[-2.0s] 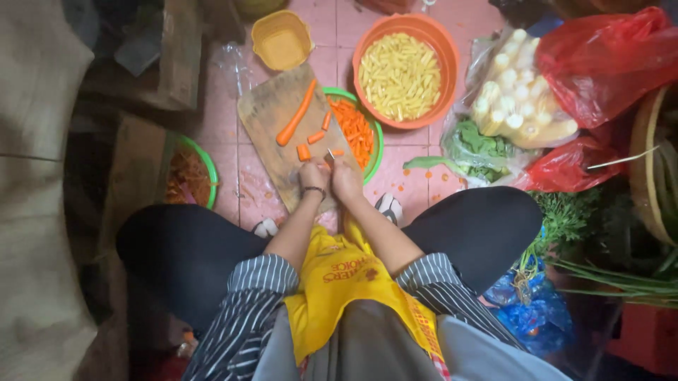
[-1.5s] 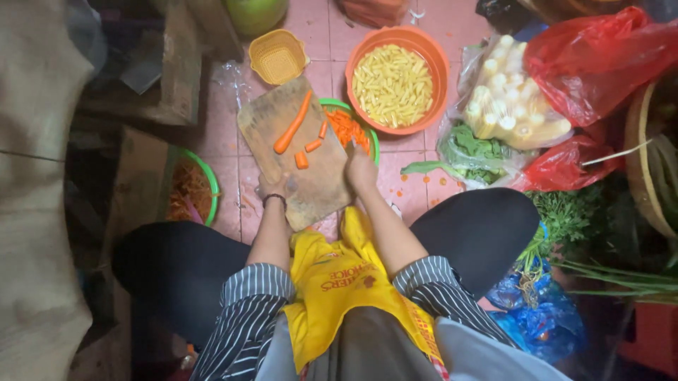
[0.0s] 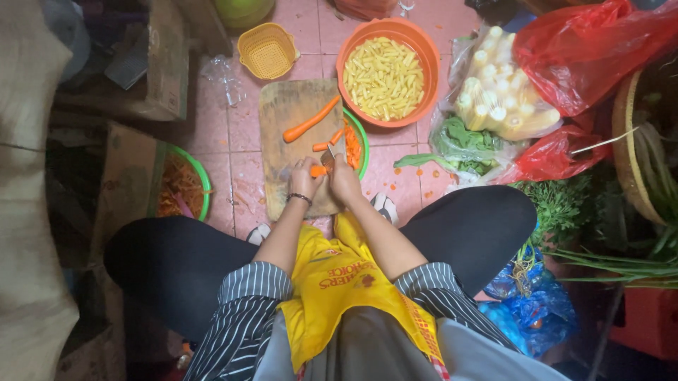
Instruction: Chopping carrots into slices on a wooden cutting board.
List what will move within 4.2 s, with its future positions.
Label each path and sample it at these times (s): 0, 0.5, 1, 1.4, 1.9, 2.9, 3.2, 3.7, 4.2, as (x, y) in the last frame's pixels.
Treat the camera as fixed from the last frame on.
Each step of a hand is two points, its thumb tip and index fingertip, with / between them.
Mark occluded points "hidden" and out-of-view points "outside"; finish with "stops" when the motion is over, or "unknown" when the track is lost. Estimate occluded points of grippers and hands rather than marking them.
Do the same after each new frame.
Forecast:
thick carrot chunk: (318, 170) (327, 169) (322, 171) (301, 164) (315, 168) (324, 172) (320, 164) (314, 166) (319, 166)
left hand: (321, 174)/(316, 164) (326, 171)/(326, 161) (327, 173)/(319, 164) (307, 168)/(299, 157) (315, 172)/(316, 161) (327, 181)/(321, 162) (321, 167)/(314, 158) (323, 167)/(316, 168) (320, 168)/(314, 166)

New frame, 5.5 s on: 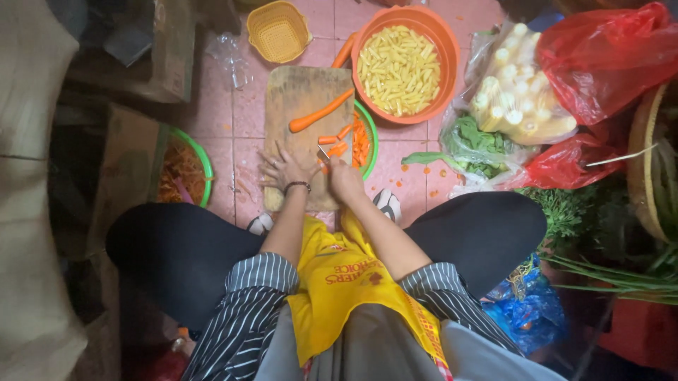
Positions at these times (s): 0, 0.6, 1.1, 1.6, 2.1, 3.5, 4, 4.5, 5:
kitchen knife: (323, 155) (322, 154) (327, 154) (348, 166) (348, 145) (332, 149) (323, 167) (333, 149) (326, 153)
thick carrot chunk: (321, 165) (320, 164) (321, 166) (319, 139) (305, 144) (305, 138) (297, 145) (320, 159) (322, 158)
left hand: (322, 167)/(274, 140) (320, 165)/(274, 138) (319, 167)/(280, 136) (328, 143)/(327, 140) (306, 139)/(305, 135) (324, 149)/(324, 155) (304, 151)/(304, 143) (314, 160)/(317, 152) (319, 157)/(320, 152)
right hand: (335, 168)/(336, 165) (335, 167)/(334, 164) (337, 163)/(339, 161) (355, 181)/(356, 173) (350, 157)/(357, 150) (337, 157)/(339, 153) (327, 176)/(333, 170) (335, 160)/(341, 154) (332, 159)/(335, 159)

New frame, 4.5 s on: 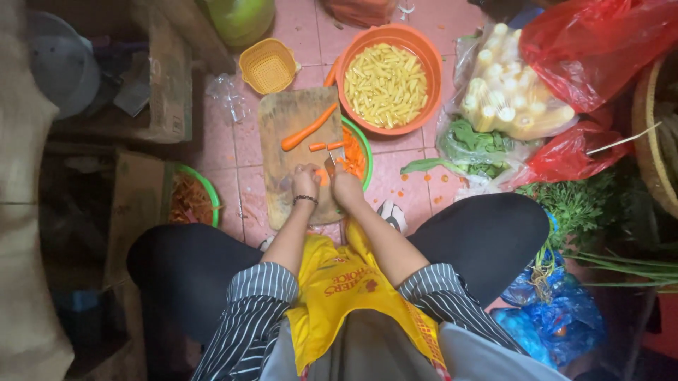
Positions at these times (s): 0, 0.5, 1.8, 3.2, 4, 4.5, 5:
kitchen knife: (331, 165) (324, 170) (323, 166) (319, 170) (311, 170) (309, 169) (313, 178)
short carrot piece: (317, 146) (317, 146) (317, 146) (312, 177) (303, 172) (302, 182) (307, 193)
left hand: (315, 177)/(317, 169) (320, 174)/(320, 169) (311, 166)/(315, 172) (315, 178)/(311, 175) (304, 170)/(297, 170) (301, 177)/(300, 171) (312, 181)/(308, 177)
right hand: (333, 175)/(339, 169) (330, 174)/(333, 174) (330, 174)/(332, 171) (322, 183)/(327, 173) (318, 174)/(321, 176) (318, 174)/(319, 176) (321, 181)/(324, 179)

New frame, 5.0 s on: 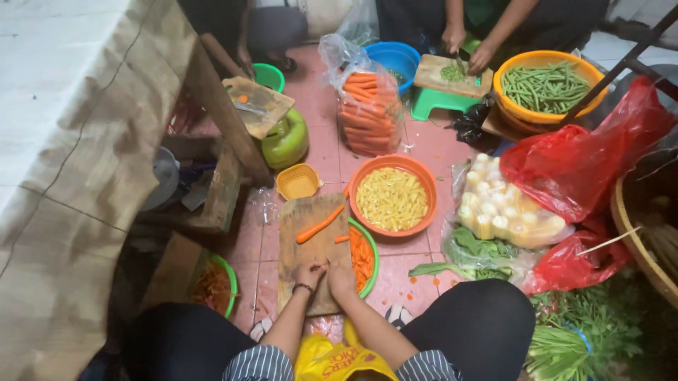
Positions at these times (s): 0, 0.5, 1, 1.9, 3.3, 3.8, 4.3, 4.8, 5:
kitchen knife: (327, 265) (341, 270) (337, 260) (340, 265) (340, 261) stops
short carrot piece: (318, 267) (334, 273) (336, 276) (334, 274) stops
left hand: (326, 266)/(323, 264) (338, 276)/(335, 274) (338, 278)/(334, 275) (331, 273)/(329, 273) (338, 271)/(334, 270) (337, 267)/(335, 267) stops
right hand: (334, 268)/(337, 267) (347, 276)/(350, 276) (345, 270)/(347, 263) (345, 275)/(348, 272) (349, 269)/(350, 266) stops

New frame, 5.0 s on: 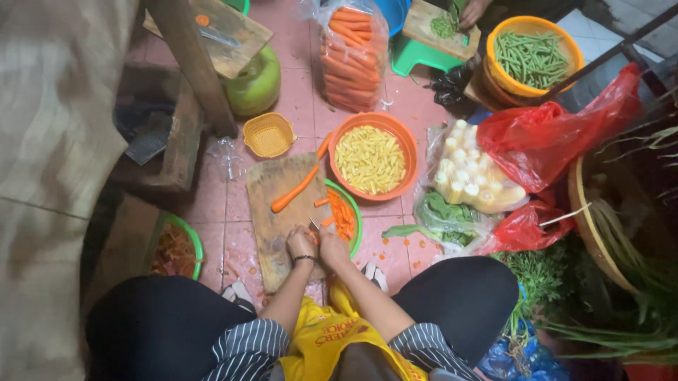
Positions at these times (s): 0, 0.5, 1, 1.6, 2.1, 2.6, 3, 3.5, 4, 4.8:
kitchen knife: (314, 228) (312, 226) (310, 229) (329, 220) (343, 229) (310, 245) (317, 233) (312, 238) (312, 248) (317, 230)
left hand: (307, 236)/(309, 233) (305, 236)/(307, 234) (305, 234)/(305, 236) (304, 233)/(306, 230) (322, 236)/(323, 228) (293, 220)/(290, 214) (305, 245)/(306, 239) (307, 243)/(307, 242) (305, 254)/(307, 253) (298, 231)/(302, 230)
right hand: (323, 237)/(324, 234) (320, 235)/(321, 233) (318, 236)/(319, 235) (331, 227)/(338, 227) (345, 238)/(353, 233) (314, 257)/(317, 249) (318, 242)/(325, 237) (320, 249)/(321, 242) (323, 258)/(323, 251) (323, 239)/(325, 236)

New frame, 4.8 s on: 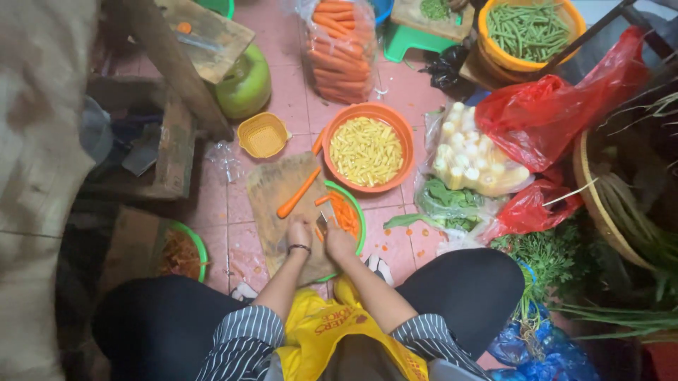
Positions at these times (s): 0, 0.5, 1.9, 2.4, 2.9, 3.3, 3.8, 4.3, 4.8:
kitchen knife: (322, 222) (347, 217) (322, 214) (319, 219) (321, 212) (319, 214) (336, 204) (333, 213) (323, 213)
short carrot piece: (322, 199) (333, 210) (318, 222) (316, 220) (314, 218) (315, 220) (319, 222) hidden hidden
left hand: (305, 224)/(308, 223) (326, 210)/(331, 205) (317, 222)/(316, 219) (315, 223)/(315, 220) (315, 222)/(313, 217) (315, 224)/(315, 219) (310, 220)/(311, 217) (316, 215)/(317, 211) (316, 218)/(319, 216)
right hand: (329, 231)/(330, 227) (351, 225)/(354, 221) (328, 222)/(330, 218) (324, 224)/(326, 222) (325, 219)/(329, 218) (326, 223)/(328, 219) (338, 209)/(343, 207) (333, 219)/(340, 216) (329, 220)/(334, 215)

